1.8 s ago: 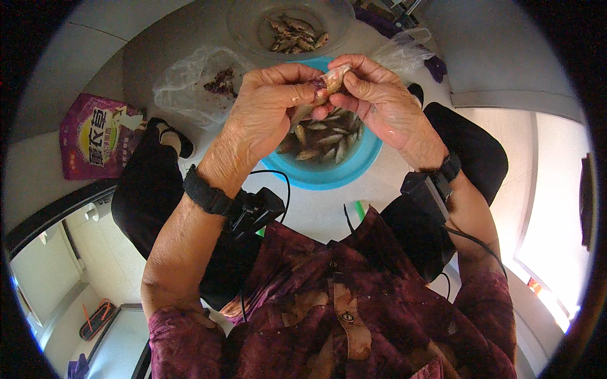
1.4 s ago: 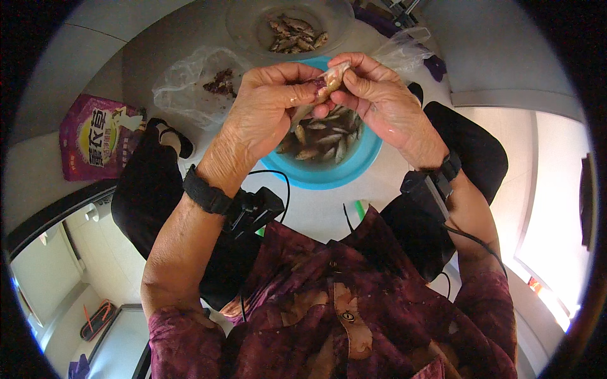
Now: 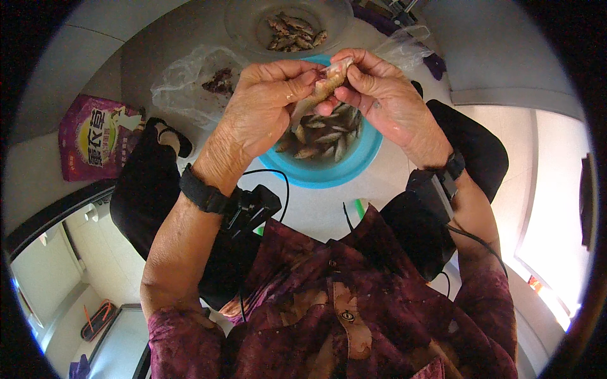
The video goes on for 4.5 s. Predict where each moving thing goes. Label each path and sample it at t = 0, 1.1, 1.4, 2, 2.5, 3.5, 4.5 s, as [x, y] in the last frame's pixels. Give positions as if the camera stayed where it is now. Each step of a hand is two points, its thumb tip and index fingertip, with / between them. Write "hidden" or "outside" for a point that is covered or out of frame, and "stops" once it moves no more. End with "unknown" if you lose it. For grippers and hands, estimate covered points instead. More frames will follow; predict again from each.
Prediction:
small silvery fish: [323, 89] [325, 93] [324, 95] [323, 98] [321, 96] [313, 95] [314, 97]
left hand: [314, 77]/[328, 70] [319, 80]/[331, 73] [317, 82]/[327, 74] [317, 84]/[325, 77] [319, 85]/[323, 81] [309, 84]/[319, 85] [305, 90]/[320, 80]
right hand: [358, 66]/[337, 61] [354, 68]/[333, 62] [351, 71]/[331, 64] [346, 74]/[329, 70] [343, 75]/[326, 70] [338, 76]/[322, 70] [337, 78]/[321, 72]

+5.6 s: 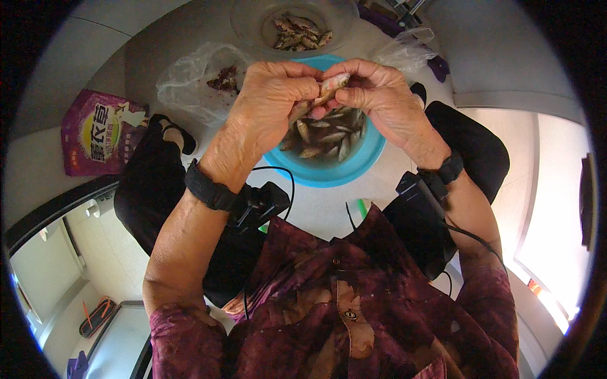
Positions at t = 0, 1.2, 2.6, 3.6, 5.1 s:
small silvery fish: [322, 96] [323, 91] [335, 82] [332, 91] [336, 103]
left hand: [320, 89]/[329, 84] [307, 88]/[324, 72] [309, 92]/[333, 60] [326, 91]/[326, 73] [336, 116]/[333, 107]
right hand: [341, 90]/[327, 78] [344, 77]/[332, 67] [365, 56]/[346, 49] [354, 64]/[332, 61] [341, 73]/[324, 76]

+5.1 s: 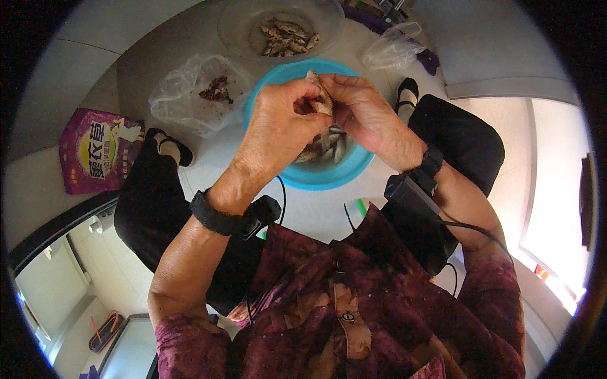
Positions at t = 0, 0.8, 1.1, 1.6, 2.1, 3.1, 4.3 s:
left hand: [325, 121]/[321, 111] [334, 124]/[324, 113] [331, 124]/[324, 112] [330, 124]/[322, 120] [332, 120]/[325, 109] [328, 111]/[319, 115] [314, 99]/[310, 105]
right hand: [328, 76]/[311, 81] [317, 77]/[308, 91] [315, 79]/[307, 93] [313, 81]/[309, 93] [318, 74]/[316, 83] [318, 82]/[317, 81] [323, 80]/[321, 76]

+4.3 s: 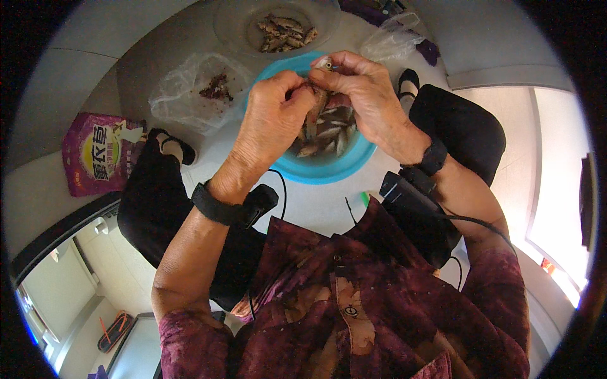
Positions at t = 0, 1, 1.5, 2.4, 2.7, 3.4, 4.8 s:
small silvery fish: [318, 100] [323, 104] [320, 105] [321, 103] [321, 100] [321, 95] [354, 73]
reddish clump of fish guts: hidden [308, 99] [306, 96] [306, 95] [297, 93] [274, 83] hidden
left hand: [309, 91]/[305, 97] [309, 94]/[307, 110] [301, 92]/[303, 107] [295, 84]/[305, 90] [288, 82]/[294, 90] [259, 71]/[268, 83] [217, 97]/[212, 91]
right hand: [316, 71]/[315, 68] [319, 78]/[319, 73] [318, 78]/[318, 74] [320, 75]/[318, 69] [323, 72]/[321, 66] [328, 63]/[322, 62] [374, 45]/[351, 44]

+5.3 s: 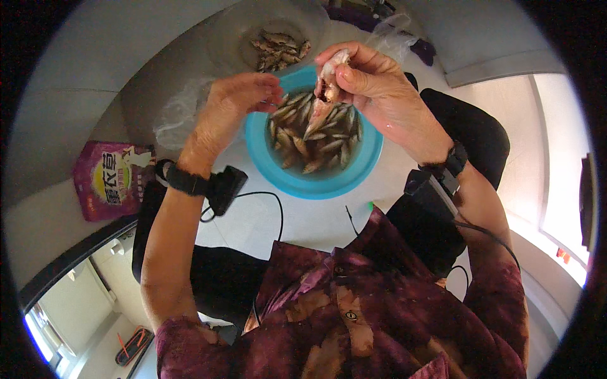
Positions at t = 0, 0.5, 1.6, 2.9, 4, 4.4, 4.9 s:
small silvery fish: [324, 99] [314, 102] [295, 88] [295, 95] [305, 81] stops
left hand: [261, 89]/[273, 85] [292, 109]/[308, 96] [292, 98]/[292, 91] [283, 102]/[284, 95] [286, 75]/[304, 76] [282, 73]/[303, 73] [285, 75]/[303, 71]
right hand: [346, 69]/[322, 61] [337, 73]/[312, 59] [302, 76]/[296, 77] [303, 100]/[298, 94] [321, 79]/[307, 46] [319, 81]/[308, 32] [325, 84]/[315, 29]

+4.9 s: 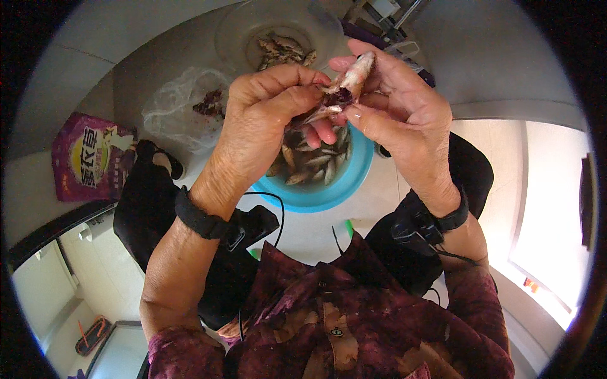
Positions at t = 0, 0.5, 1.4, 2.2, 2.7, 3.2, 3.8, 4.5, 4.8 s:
small silvery fish: [336, 99] [338, 95] [316, 122] [281, 147] [271, 154] [276, 148] [303, 139] [309, 128] [305, 127]
left hand: [313, 86]/[330, 85] [316, 85]/[335, 87] [301, 130]/[304, 136] [282, 132]/[281, 137] [274, 166]/[275, 164] [281, 164]/[281, 165] [298, 144]/[299, 137] [305, 135]/[313, 124] [304, 135]/[309, 128]
right hand: [354, 105]/[355, 47] [361, 101]/[344, 56] [346, 117]/[336, 120] [385, 101]/[383, 109] [366, 106]/[364, 116] [364, 110]/[359, 118] [346, 122]/[337, 121] [328, 129]/[322, 120] [320, 131]/[319, 121]

